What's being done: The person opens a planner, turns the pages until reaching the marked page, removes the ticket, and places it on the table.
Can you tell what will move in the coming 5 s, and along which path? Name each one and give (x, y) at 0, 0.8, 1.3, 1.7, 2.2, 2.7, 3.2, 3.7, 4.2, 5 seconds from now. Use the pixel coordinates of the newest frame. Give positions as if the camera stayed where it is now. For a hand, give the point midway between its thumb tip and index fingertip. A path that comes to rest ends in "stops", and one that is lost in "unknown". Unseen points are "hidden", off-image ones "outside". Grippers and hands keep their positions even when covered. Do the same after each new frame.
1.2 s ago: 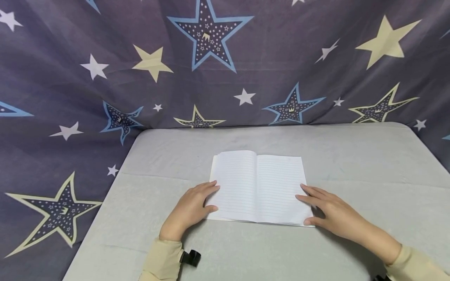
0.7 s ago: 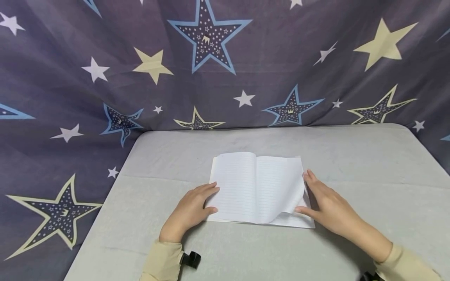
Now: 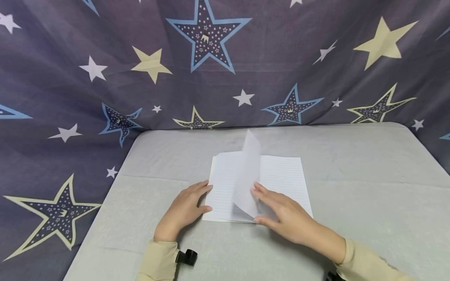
right hand: (249, 204) (245, 227) (271, 216) (295, 210) (294, 209) (291, 192) (260, 199) (244, 224) (247, 224) (291, 210)

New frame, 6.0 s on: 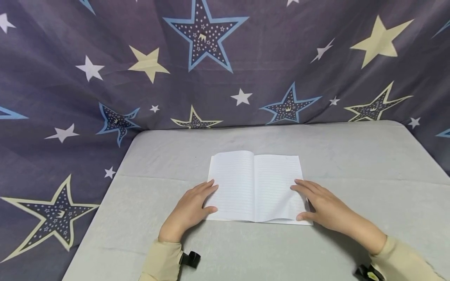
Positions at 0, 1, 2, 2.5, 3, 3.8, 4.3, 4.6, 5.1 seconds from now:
right hand: (289, 201) (264, 183) (218, 204) (226, 203) (262, 199) (277, 166) (272, 165) (272, 167) (280, 158)

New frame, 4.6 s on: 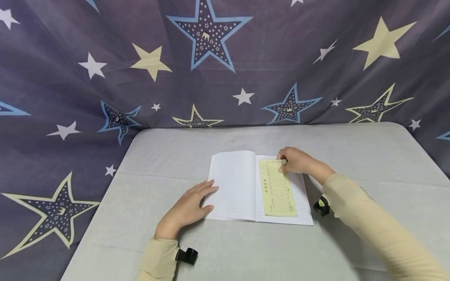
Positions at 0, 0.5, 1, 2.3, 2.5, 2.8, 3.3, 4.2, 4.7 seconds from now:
lined planner notebook: (256, 188) (256, 188) (256, 188) (256, 188) (256, 188) (256, 188) (256, 188) (266, 187) (280, 187)
yellow paper ticket: (278, 188) (282, 182) (322, 174) (332, 171) stops
left hand: (211, 196) (212, 197) (212, 197) (213, 195) (214, 194) (213, 192) (211, 191) (237, 171) (292, 194)
right hand: (273, 166) (281, 158) (319, 149) (324, 151) (318, 160) (303, 186) (296, 202) stops

